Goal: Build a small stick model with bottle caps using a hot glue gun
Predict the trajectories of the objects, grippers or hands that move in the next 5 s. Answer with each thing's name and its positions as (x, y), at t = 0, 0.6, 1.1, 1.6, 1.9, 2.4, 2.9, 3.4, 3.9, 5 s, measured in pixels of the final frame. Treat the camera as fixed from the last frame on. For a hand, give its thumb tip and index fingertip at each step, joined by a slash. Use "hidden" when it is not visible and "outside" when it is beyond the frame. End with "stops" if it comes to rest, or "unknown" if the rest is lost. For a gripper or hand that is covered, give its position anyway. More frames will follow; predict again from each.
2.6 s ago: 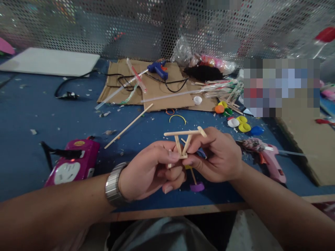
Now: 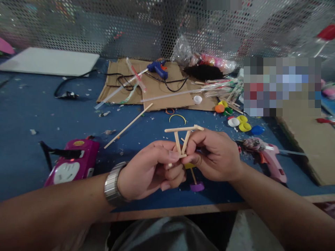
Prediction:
small wooden stick frame: (182, 140) (180, 142) (180, 143) (178, 144) (178, 144) (178, 145) (181, 144) (181, 144) (179, 146) (184, 150)
left hand: (184, 159)/(176, 166) (185, 159)/(178, 167) (188, 161)/(182, 166) (186, 162)/(180, 170) (188, 163)/(183, 169) (186, 164)/(175, 171) (184, 163)/(167, 172) (186, 165)/(168, 173) (189, 163)/(163, 170) (187, 164)/(173, 173)
right hand: (175, 162)/(189, 158) (175, 163)/(188, 155) (176, 161)/(190, 159) (175, 163)/(188, 156) (176, 162)/(188, 160) (181, 161)/(186, 157) (185, 157)/(187, 161) (188, 156)/(191, 161) (190, 155)/(197, 157) (188, 155)/(190, 162)

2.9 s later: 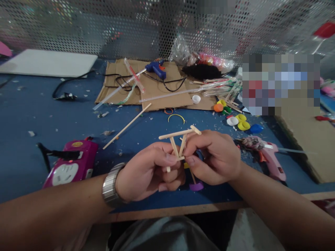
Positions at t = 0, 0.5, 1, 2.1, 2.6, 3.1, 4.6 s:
small wooden stick frame: (178, 144) (179, 144) (177, 145) (182, 150) (181, 151) (184, 154) (192, 170)
left hand: (182, 163)/(165, 172) (184, 165)/(166, 173) (186, 163)/(161, 170) (185, 164)/(171, 173) (188, 165)/(172, 173) (188, 167)/(173, 176) (187, 158)/(180, 173)
right hand: (183, 157)/(185, 161) (186, 156)/(189, 161) (188, 155)/(195, 157) (186, 154)/(188, 161) (185, 156)/(187, 160) (190, 157)/(193, 162) (185, 149)/(188, 155)

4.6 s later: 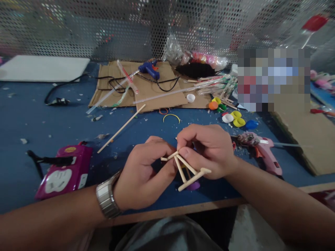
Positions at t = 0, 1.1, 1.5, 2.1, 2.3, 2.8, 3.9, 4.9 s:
small wooden stick frame: (186, 170) (187, 188) (189, 174) (188, 174) (186, 171) (190, 172) (172, 147) (186, 176)
red utility knife: (233, 145) (233, 145) (233, 145) (233, 145) (233, 145) (233, 145) (197, 133) (242, 185)
left hand: (181, 158)/(175, 174) (185, 170)/(197, 174) (188, 163)/(180, 179) (187, 164)/(183, 178) (190, 161)/(177, 176) (188, 163)/(174, 182) (175, 137)/(180, 141) (181, 160)/(185, 170)
right hand: (178, 149)/(182, 156) (182, 136)/(180, 134) (179, 157)/(181, 158) (176, 145)/(181, 150) (177, 157)/(179, 155) (177, 156)/(183, 160) (190, 139)/(190, 131) (213, 193)/(214, 194)

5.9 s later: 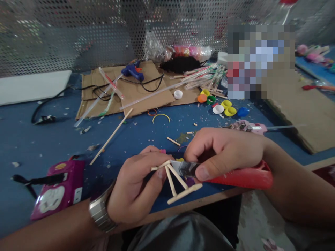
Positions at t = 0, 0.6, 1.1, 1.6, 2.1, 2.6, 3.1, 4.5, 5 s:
small wooden stick frame: (176, 181) (172, 176) (171, 182) (176, 179) (180, 179) (180, 181) (181, 180) (174, 184) (166, 165)
red utility knife: (226, 175) (214, 158) (196, 137) (194, 145) stops
left hand: (167, 168)/(180, 174) (165, 162)/(177, 167) (167, 167)/(180, 176) (170, 164)/(168, 183) (171, 166)/(169, 184) (170, 167)/(170, 184) (171, 168)/(172, 184) (173, 168)/(174, 185) (173, 168)/(172, 155)
right hand: (194, 186)/(204, 189) (184, 155)/(192, 162) (176, 135)/(174, 128) (171, 164)/(172, 165) (175, 160)/(180, 164) (179, 161)/(180, 166) (181, 160)/(183, 166) (174, 167)/(166, 157) (171, 166)/(165, 160)

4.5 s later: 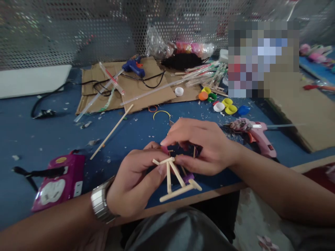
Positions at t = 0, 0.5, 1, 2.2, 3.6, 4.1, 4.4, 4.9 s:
small wooden stick frame: (174, 177) (167, 159) (165, 134) (167, 135) (166, 132) (162, 128) (166, 132) (167, 133)
left hand: (173, 162)/(174, 179) (173, 162)/(172, 150) (166, 151)/(159, 151) (163, 152)/(162, 150) (163, 149)/(161, 148) (162, 146)/(158, 145) (164, 149)/(161, 147) (163, 151)/(162, 149)
right hand: (174, 161)/(166, 152) (171, 160)/(165, 154) (168, 153)/(171, 152) (166, 155)/(175, 153) (168, 147)/(171, 152) (169, 147)/(172, 149) (168, 149)/(170, 147) (168, 148)/(173, 154)

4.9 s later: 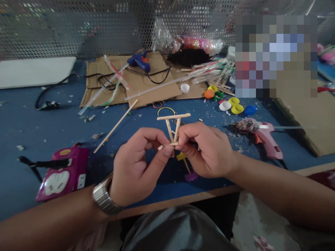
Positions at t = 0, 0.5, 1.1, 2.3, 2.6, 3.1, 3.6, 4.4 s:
small wooden stick frame: (173, 129) (171, 128) (172, 128) (175, 127) (174, 125) (170, 122) (166, 121) (164, 120)
left hand: (168, 147)/(167, 145) (168, 145)/(166, 143) (167, 148)/(166, 144) (165, 143)/(167, 142) (165, 140)/(166, 142) (165, 136)/(165, 138) (163, 136)/(160, 138) (165, 134)/(159, 137)
right hand: (175, 144)/(179, 151) (174, 147)/(178, 144) (179, 143)/(178, 150) (175, 144)/(180, 147) (171, 138)/(179, 144) (169, 132)/(177, 137) (186, 114)/(190, 119) (189, 124)/(192, 129)

